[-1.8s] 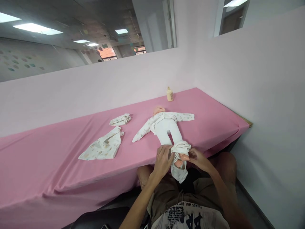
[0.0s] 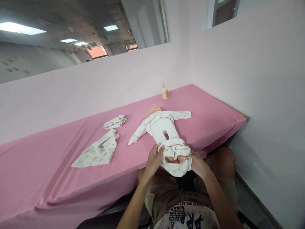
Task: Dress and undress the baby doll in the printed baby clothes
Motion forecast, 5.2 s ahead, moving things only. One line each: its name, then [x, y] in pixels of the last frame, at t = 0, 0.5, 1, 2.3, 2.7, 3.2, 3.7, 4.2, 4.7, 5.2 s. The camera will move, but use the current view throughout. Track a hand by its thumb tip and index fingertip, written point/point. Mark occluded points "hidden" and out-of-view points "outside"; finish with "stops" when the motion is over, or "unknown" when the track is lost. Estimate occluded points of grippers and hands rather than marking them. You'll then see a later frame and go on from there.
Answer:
white printed baby pants: [175, 156] [171, 151] [165, 147] [163, 157] [165, 154] [166, 155] [165, 157] [169, 154] stops
left hand: [164, 145]/[162, 151] [153, 140]/[155, 143] [151, 131]/[149, 138] [153, 142]/[155, 144] [154, 158]/[157, 157] [150, 146]/[150, 145] [150, 145]/[148, 145] [156, 165]/[162, 158] [157, 148]/[162, 146] [161, 151]/[166, 150]
right hand: [188, 154]/[184, 152] [180, 149]/[178, 145] [171, 147]/[171, 144] [165, 165]/[165, 156] [177, 152]/[170, 150] [174, 160]/[172, 150] [170, 163]/[167, 155] [182, 149]/[176, 144] [171, 170]/[169, 160] [172, 157]/[171, 150]

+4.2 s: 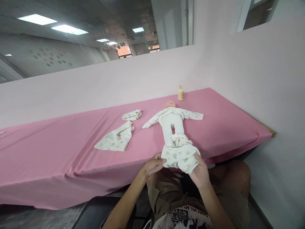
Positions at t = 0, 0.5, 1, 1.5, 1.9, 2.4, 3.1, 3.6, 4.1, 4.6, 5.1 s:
white printed baby pants: [180, 153] [177, 155] [179, 154] [178, 153] [180, 152] [183, 152] [179, 151] [178, 146] [181, 142] [180, 142] [178, 144]
left hand: [167, 161]/[173, 156] [170, 145]/[174, 144] [175, 149]/[178, 150] [173, 150]/[178, 149] [165, 146]/[164, 145] [175, 142]/[169, 141] [175, 141]/[171, 142] [175, 160]/[167, 142] [171, 150]/[173, 144] [169, 141]/[171, 143] [170, 152]/[165, 143]
right hand: [194, 152]/[188, 145] [181, 170]/[179, 159] [184, 157]/[183, 150] [179, 155]/[176, 146] [177, 155]/[177, 148] [180, 155]/[180, 152] unknown

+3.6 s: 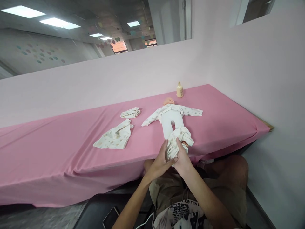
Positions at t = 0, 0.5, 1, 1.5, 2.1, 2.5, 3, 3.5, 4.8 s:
white printed baby pants: [178, 142] [181, 139] [179, 139] [177, 140] [175, 139] [175, 139] [172, 139] [171, 137] [173, 135]
left hand: [175, 156]/[167, 139] [171, 147]/[173, 140] [169, 138]/[171, 140] [170, 149]/[165, 140] [165, 146]/[162, 136] [165, 140]/[166, 133] [161, 143]/[163, 134] [164, 123]/[163, 124] [159, 117]/[157, 123]
right hand: [176, 138]/[171, 138] [174, 142]/[174, 138] [173, 153]/[170, 143] [176, 154]/[174, 149] [174, 151]/[170, 148] [187, 132]/[185, 130] [186, 135]/[185, 134] [184, 131]/[187, 131] [185, 127]/[183, 126]

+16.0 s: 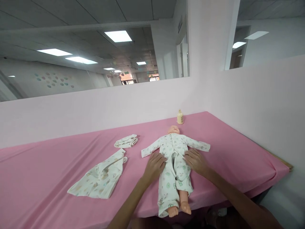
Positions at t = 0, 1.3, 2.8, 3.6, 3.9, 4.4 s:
left hand: [163, 161]/[166, 163] [162, 153]/[164, 154] [165, 142]/[167, 145] [171, 138]/[172, 137] [171, 139]/[173, 138] [167, 136]/[168, 138]
right hand: [184, 159]/[182, 162] [184, 153]/[183, 156] [176, 142]/[176, 140] [175, 135]/[174, 135] [174, 136]/[173, 135] [182, 133]/[180, 135]

